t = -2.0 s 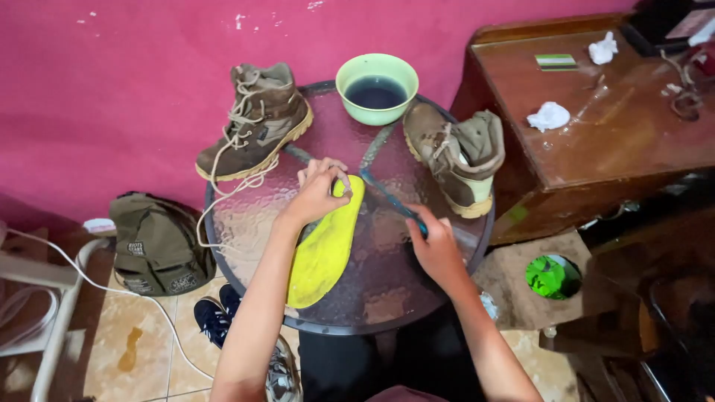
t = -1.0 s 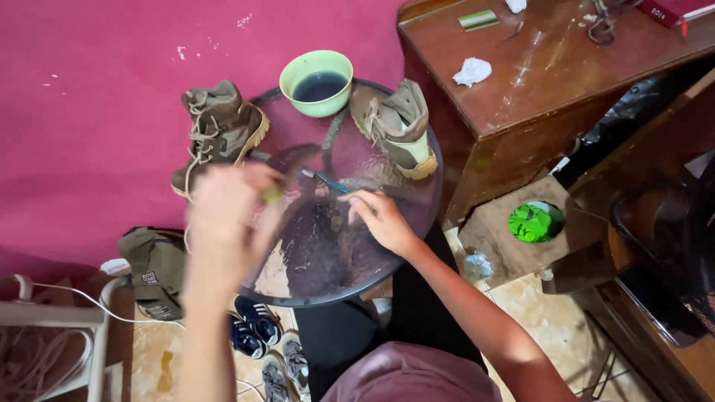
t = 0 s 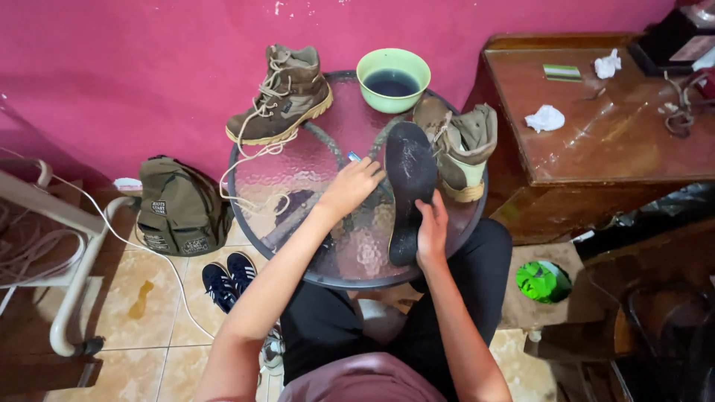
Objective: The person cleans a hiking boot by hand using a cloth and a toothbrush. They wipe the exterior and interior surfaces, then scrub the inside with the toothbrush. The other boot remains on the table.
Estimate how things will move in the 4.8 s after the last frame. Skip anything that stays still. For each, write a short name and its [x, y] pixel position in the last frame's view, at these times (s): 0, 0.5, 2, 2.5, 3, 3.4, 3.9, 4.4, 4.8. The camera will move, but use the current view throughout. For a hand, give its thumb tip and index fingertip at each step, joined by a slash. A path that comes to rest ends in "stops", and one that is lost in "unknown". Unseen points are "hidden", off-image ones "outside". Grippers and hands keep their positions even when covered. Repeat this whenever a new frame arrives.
black and yellow insole: [409, 192] [393, 202] [465, 189] [455, 168] [402, 166] [402, 182] [393, 182] [424, 180] [408, 175]
blue toothbrush: [355, 159] hidden [341, 164] stops
brown hiking boot without laces: [456, 147] [456, 147] [362, 209] [361, 218] [347, 225] [345, 227] [352, 231] stops
left hand: [372, 181]/[382, 175] [362, 154]/[372, 138] [405, 233]/[410, 200] [370, 216]/[375, 193] [322, 253]/[310, 244] [311, 258]/[304, 254] [321, 262]/[293, 253] [333, 261]/[302, 250] [326, 256]/[297, 246]
right hand: [419, 204]/[425, 183] [406, 208]/[412, 181] [468, 169]/[431, 143] [467, 144]/[419, 142] [405, 149]/[374, 151] [395, 166]/[370, 168] [370, 182]/[356, 173] [394, 205]/[396, 209] [375, 206]/[378, 208]

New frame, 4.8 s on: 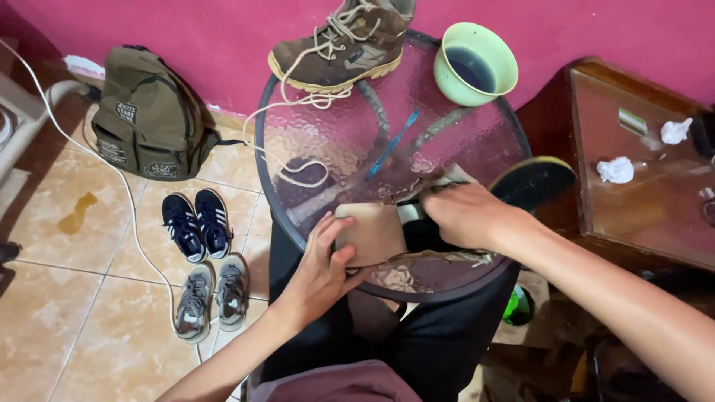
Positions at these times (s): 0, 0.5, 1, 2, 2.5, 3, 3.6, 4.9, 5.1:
black and yellow insole: [497, 199] [504, 198] [494, 215] [516, 235] [530, 232] [498, 230] [481, 228] [473, 220] [476, 218]
brown hiking boot without laces: [402, 229] [407, 233] [416, 230] [441, 241] [439, 245] [437, 240] [429, 236] [438, 219] [438, 221]
left hand: [376, 262]/[352, 247] [381, 265]/[358, 249] [384, 266]/[361, 249] [436, 207]/[491, 195] [467, 236]/[480, 196] [450, 207]/[475, 190] [440, 205]/[436, 208] [423, 219]/[426, 214] [421, 222]/[426, 211]
right hand: [446, 220]/[442, 220] [420, 232]/[425, 216] [400, 222]/[400, 216] [566, 236]/[555, 214] [579, 224]/[580, 195] [502, 240]/[516, 227] [510, 234]/[522, 213] [517, 245]/[529, 220] [515, 243]/[536, 217]

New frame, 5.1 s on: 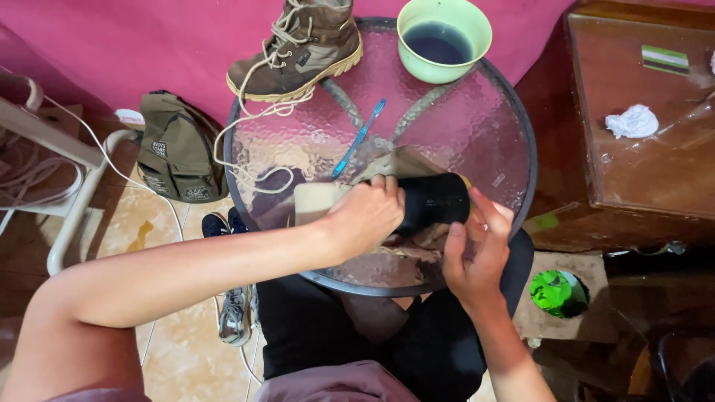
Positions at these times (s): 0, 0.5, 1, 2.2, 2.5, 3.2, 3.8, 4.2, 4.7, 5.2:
black and yellow insole: [427, 202] [424, 208] [423, 210] [412, 213] [409, 210] [407, 209] [410, 209] [407, 202] stops
brown hiking boot without laces: [385, 210] [390, 203] [386, 203] [382, 213] [380, 219] [377, 209] [377, 209] [372, 202] [367, 202] [364, 203]
left hand: [382, 213]/[386, 201] [367, 233]/[371, 222] [381, 209]/[400, 201] [378, 218]/[379, 225] [379, 200]/[382, 215] [381, 210]/[383, 203] [380, 202]/[389, 206] [379, 200]/[383, 196] [380, 209]/[379, 182] [388, 209]/[385, 190]
right hand: [458, 225]/[478, 193] [461, 229]/[476, 192] [457, 223]/[451, 189] [457, 231]/[436, 203] [458, 222]/[441, 193] [453, 228]/[436, 200] [451, 226]/[431, 197] [442, 227]/[426, 196] [432, 239]/[415, 211] [448, 231]/[440, 204]

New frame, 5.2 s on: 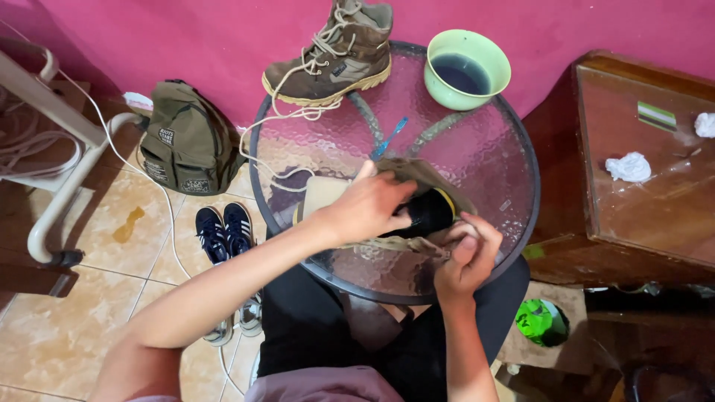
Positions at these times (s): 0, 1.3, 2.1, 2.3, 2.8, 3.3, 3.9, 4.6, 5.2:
black and yellow insole: [425, 213] [421, 219] [422, 216] [428, 212] [600, 201] [513, 209] [514, 212] [493, 212] [537, 218]
brown hiking boot without laces: [389, 208] [389, 219] [392, 216] [393, 217] [392, 216] [398, 231] [398, 231] [398, 231] [403, 222]
left hand: [410, 216]/[408, 198] [414, 187]/[417, 189] [414, 182]/[420, 184] [418, 193]/[428, 170] [440, 234]/[447, 157] [418, 198]/[412, 177] [401, 189]/[394, 188] [410, 178]/[424, 168] [436, 198]/[436, 175]
right hand: [473, 240]/[464, 215] [450, 230]/[455, 218] [433, 226]/[450, 207] [438, 203]/[427, 181] [703, 187]/outside [535, 235]/[563, 185] [535, 248]/[577, 190] [586, 212]/[576, 186] [540, 220]/[549, 204]

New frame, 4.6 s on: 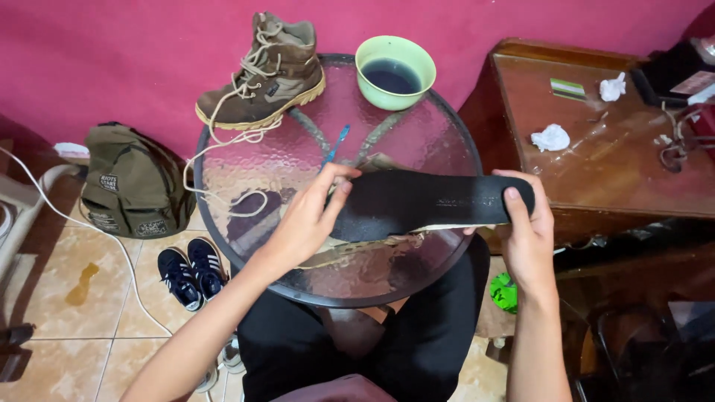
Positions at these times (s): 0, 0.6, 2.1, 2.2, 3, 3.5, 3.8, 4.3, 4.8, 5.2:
black and yellow insole: [430, 203] [467, 202] [404, 190] [405, 190] [402, 195] [398, 197] [401, 203] [383, 210] [382, 205] [376, 205]
brown hiking boot without laces: [352, 243] [351, 228] [359, 216] [361, 216] [359, 215] [358, 216] [361, 224] [355, 226] [357, 219] [355, 217]
left hand: [347, 185]/[361, 173] [376, 200]/[372, 179] [376, 192]/[370, 200] [374, 193]/[368, 202] [364, 183]/[366, 191] [353, 197]/[366, 191] [371, 196]/[369, 206] [349, 198]/[359, 193] [356, 193]/[362, 191] [357, 193]/[369, 184]
right hand: [510, 188]/[498, 166] [470, 203]/[475, 187] [414, 191]/[426, 177] [415, 192]/[427, 179] [421, 186]/[427, 182] [415, 188]/[413, 179] [414, 197]/[422, 185] [392, 209]/[398, 199] [389, 226]/[390, 199] [375, 221]/[373, 189]

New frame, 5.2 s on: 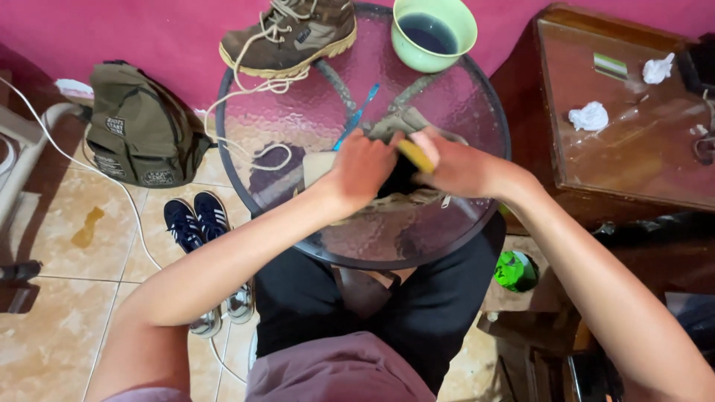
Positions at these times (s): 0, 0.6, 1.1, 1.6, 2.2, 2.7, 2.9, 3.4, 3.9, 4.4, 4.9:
black and yellow insole: [407, 165] [417, 158] [424, 160] [419, 173] [415, 165] [420, 171] [428, 171] [422, 184] [425, 178] [423, 175] [427, 172]
brown hiking boot without laces: [382, 176] [382, 186] [386, 183] [393, 184] [393, 180] [381, 202] [380, 201] [375, 203] [378, 199] [380, 195] [381, 192]
left hand: [385, 152]/[398, 144] [373, 160]/[391, 132] [392, 169]/[399, 161] [388, 196]/[387, 190] [388, 189]/[390, 173] [384, 156]/[392, 157] [409, 159]/[399, 156] [417, 162]/[396, 163] [377, 170]/[389, 175] [395, 169]/[414, 153] [415, 171]/[426, 149]
right hand: [409, 180]/[408, 147] [438, 151]/[438, 140] [411, 178]/[419, 157] [426, 173]/[412, 168] [427, 178]/[422, 168] [421, 190]/[428, 158] [429, 177]/[442, 165] [442, 191]/[454, 166] [448, 175]/[460, 170] [445, 172]/[447, 159] [450, 157]/[449, 152]

